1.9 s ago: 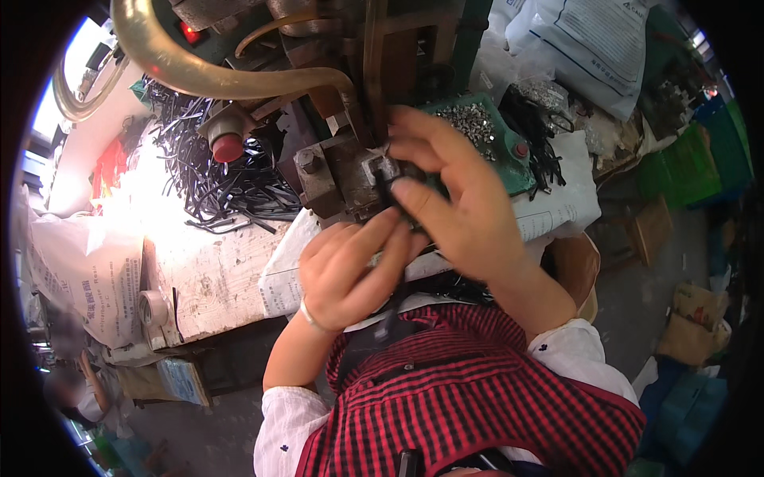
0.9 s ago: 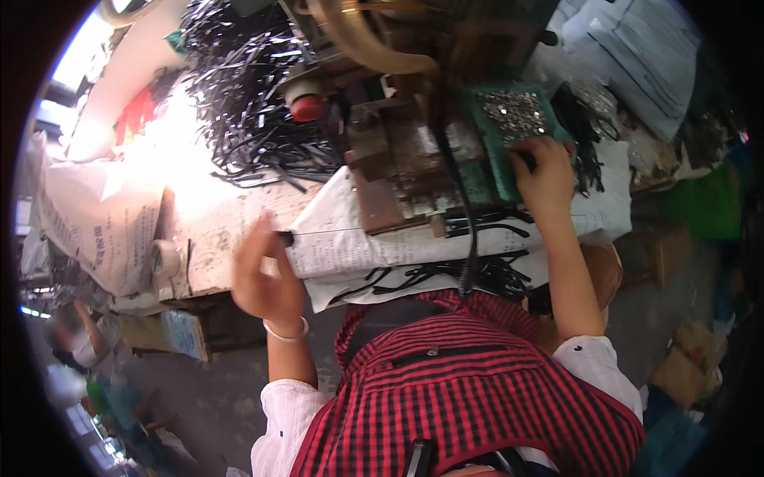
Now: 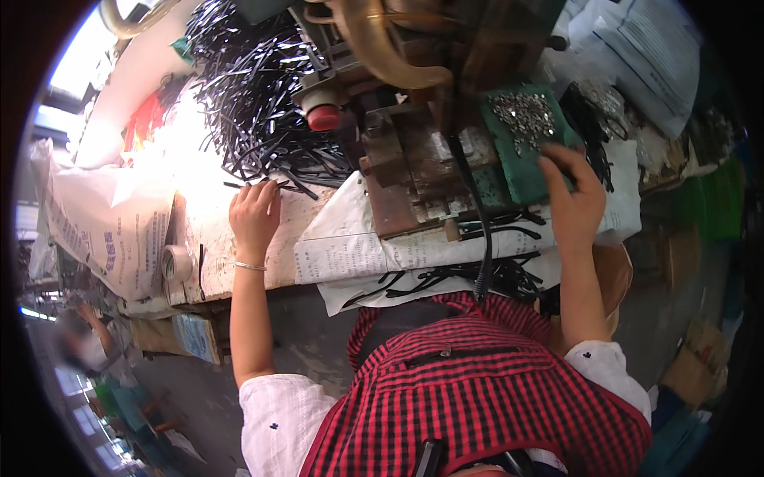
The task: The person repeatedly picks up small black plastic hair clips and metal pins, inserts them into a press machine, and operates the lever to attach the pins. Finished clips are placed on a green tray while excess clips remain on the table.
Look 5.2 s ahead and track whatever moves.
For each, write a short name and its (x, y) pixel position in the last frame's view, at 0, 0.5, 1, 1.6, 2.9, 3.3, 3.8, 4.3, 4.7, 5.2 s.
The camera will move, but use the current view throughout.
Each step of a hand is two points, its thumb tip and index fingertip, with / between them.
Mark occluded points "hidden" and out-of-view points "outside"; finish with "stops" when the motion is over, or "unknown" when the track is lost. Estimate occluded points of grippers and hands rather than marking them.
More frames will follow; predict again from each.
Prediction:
black plastic eyeglass arm: (265, 186) (251, 180) (471, 209) (474, 208) (474, 208) (474, 208) hidden hidden hidden hidden
black plastic eyeglass arm: hidden hidden hidden hidden (271, 158) (291, 205) (480, 221) (481, 210) stops
left hand: (276, 192)/(276, 185) (258, 169)/(257, 155) (459, 175)/(482, 202) (456, 228)/(465, 232) (278, 156)/(271, 153) (307, 183)/(296, 176) (471, 196)/(479, 196) (373, 217)/(376, 200) (253, 202)/(253, 196) (299, 150)/(295, 138)
right hand: (545, 159)/(545, 150) (448, 138)/(468, 88) (540, 151)/(533, 133) (531, 165)/(536, 162) (513, 148)/(510, 131) (456, 131)/(471, 88) (562, 116)/(570, 98) (535, 160)/(540, 154) (553, 158)/(552, 150) (573, 172)/(575, 162)

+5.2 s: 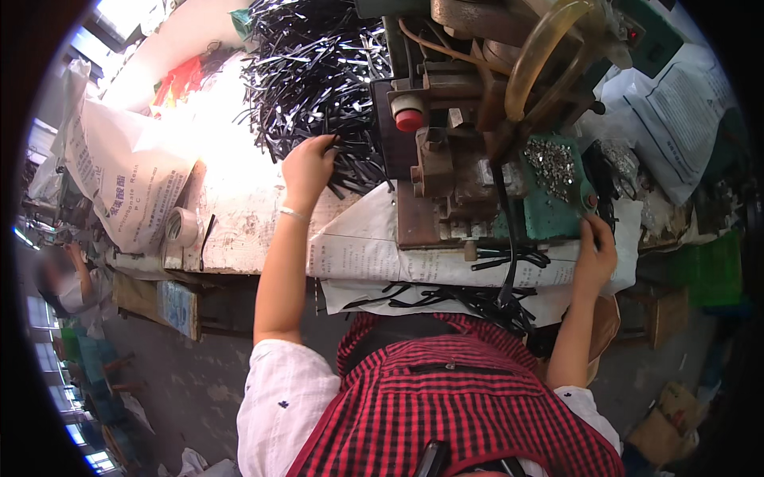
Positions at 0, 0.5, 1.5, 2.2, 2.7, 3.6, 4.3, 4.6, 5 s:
black plastic eyeglass arm: (333, 143) (342, 169) (492, 244) (507, 231) (507, 231) hidden hidden hidden hidden
black plastic eyeglass arm: hidden hidden hidden hidden hidden (489, 231) (510, 236) stops
left hand: (336, 148)/(335, 135) (346, 157)/(348, 158) (505, 220)/(510, 215) (313, 155)/(317, 146) (333, 150)/(340, 129) (494, 230)/(500, 223) (479, 253)/(488, 238) (310, 158)/(311, 149) (329, 152)/(321, 159)
right hand: (583, 222)/(586, 213) (506, 161)/(521, 146) (554, 211)/(560, 203) (550, 187)/(552, 177) (570, 200)/(574, 190) (509, 186)/(527, 129) (551, 199)/(554, 194) (568, 197)/(568, 187) (583, 222)/(583, 213)

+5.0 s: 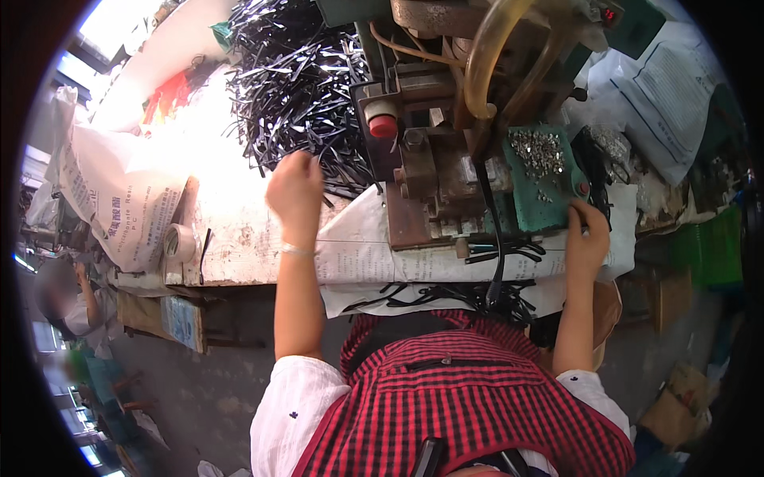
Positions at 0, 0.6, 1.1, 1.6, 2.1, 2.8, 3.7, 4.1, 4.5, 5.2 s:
black plastic eyeglass arm: hidden (314, 202) (374, 267) (477, 238) (509, 229) (509, 229) hidden hidden hidden hidden
black plastic eyeglass arm: hidden hidden hidden hidden hidden (314, 194) (421, 259) (495, 240) (495, 234) (495, 234)
left hand: (316, 160)/(309, 167) (339, 204)/(329, 208) (436, 222)/(433, 210) (494, 222)/(495, 218) (336, 194)/(343, 188) (305, 190)/(306, 183) (441, 225)/(437, 219) (496, 223)/(497, 219) (465, 245)/(453, 233) (316, 189)/(319, 184)
right hand: (576, 211)/(575, 202) (492, 151)/(503, 133) (482, 164)/(499, 120) (564, 204)/(566, 190) (572, 194)/(571, 188) (566, 192)/(566, 183) (483, 177)/(499, 133) (573, 183)/(578, 166) (547, 198)/(551, 196) (562, 193)/(564, 184)

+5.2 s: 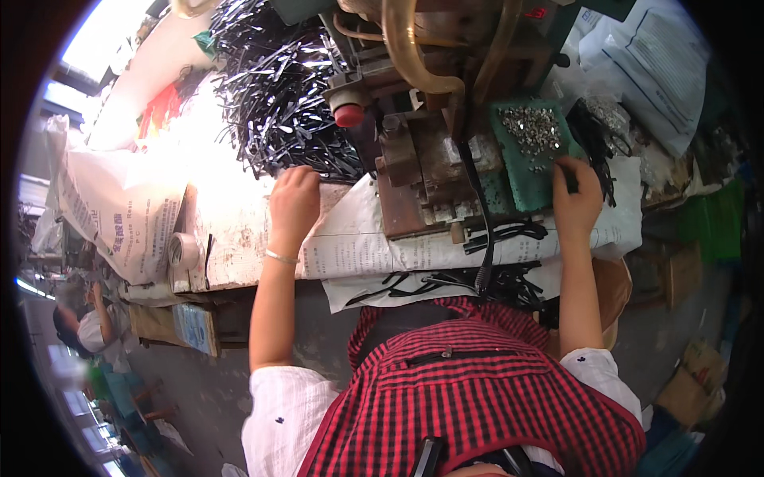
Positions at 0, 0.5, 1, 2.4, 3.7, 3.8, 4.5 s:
black plastic eyeglass arm: (320, 180) (315, 170) (323, 213) (495, 215) hidden hidden hidden
black plastic eyeglass arm: hidden hidden hidden hidden (435, 250) (448, 235) (486, 221)
left hand: (311, 182)/(314, 176) (313, 149)/(320, 152) (352, 189)/(335, 179) (296, 180)/(297, 173) (460, 220)/(458, 207) (477, 224)/(480, 210) (464, 228)/(481, 210)
right hand: (563, 169)/(564, 159) (532, 142)/(529, 130) (468, 142)/(486, 103) (540, 156)/(542, 146) (480, 174)/(493, 101) (485, 185)/(496, 105) (537, 168)/(541, 163)

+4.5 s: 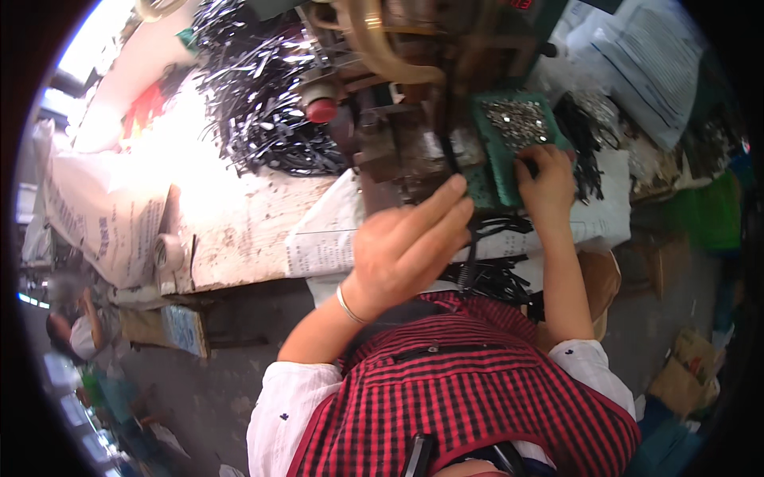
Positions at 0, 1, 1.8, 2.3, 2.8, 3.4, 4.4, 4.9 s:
black plastic eyeglass arm: hidden hidden (349, 221) (457, 215) (484, 212) (484, 212) hidden hidden
black plastic eyeglass arm: hidden hidden hidden hidden hidden hidden (224, 139) (471, 214)
left hand: (447, 225)/(464, 207) (266, 146)/(272, 139) (327, 180)/(365, 196) (454, 160)/(479, 186) (364, 232)/(363, 223) (275, 157)/(276, 146) (231, 137)/(234, 124) (482, 215)/(479, 205)
right hand: (521, 163)/(525, 157) (566, 186)/(567, 178) (448, 134)/(471, 91) (547, 157)/(556, 138) (541, 175)/(544, 171) (582, 199)/(585, 189) (443, 135)/(466, 97) (551, 163)/(549, 143)

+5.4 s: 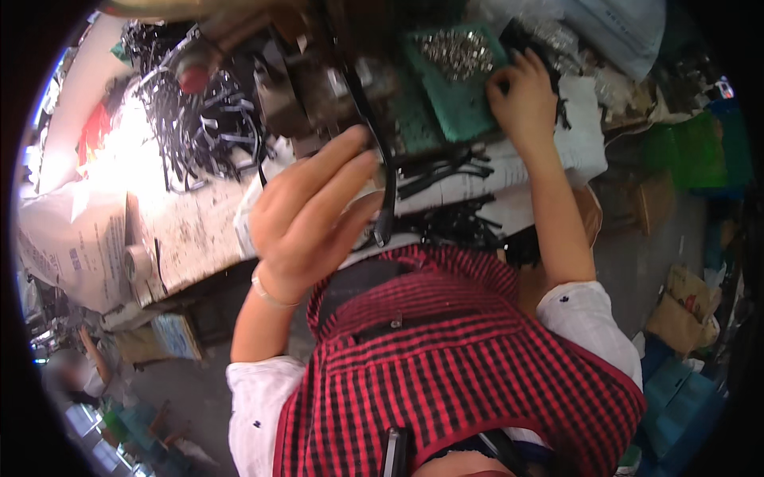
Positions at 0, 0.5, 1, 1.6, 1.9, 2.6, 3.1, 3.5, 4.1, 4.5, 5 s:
black plastic eyeglass arm: hidden hidden (255, 154) (203, 156) (223, 205) (386, 155) (386, 147) (386, 147) (386, 147) hidden hidden
black plastic eyeglass arm: hidden hidden hidden hidden hidden hidden hidden hidden (213, 144) (345, 175) (388, 157)
left hand: (367, 189)/(365, 157) (325, 298)/(327, 285) (256, 162)/(260, 145) (216, 146)/(219, 141) (267, 157)/(241, 152) (396, 137)/(388, 126) (164, 158)/(157, 149) (207, 129)/(206, 118) (217, 133)/(214, 126) (361, 151)/(344, 135) (400, 133)/(384, 124)
right hand: (494, 83)/(498, 80) (486, 77)/(494, 71) (507, 97)/(506, 87) (370, 69)/(379, 44) (352, 79)/(368, 17) (491, 84)/(497, 78) (496, 76)/(492, 64) (531, 118)/(533, 109) (369, 67)/(383, 28) (375, 106)/(368, 25) (483, 107)/(483, 94)

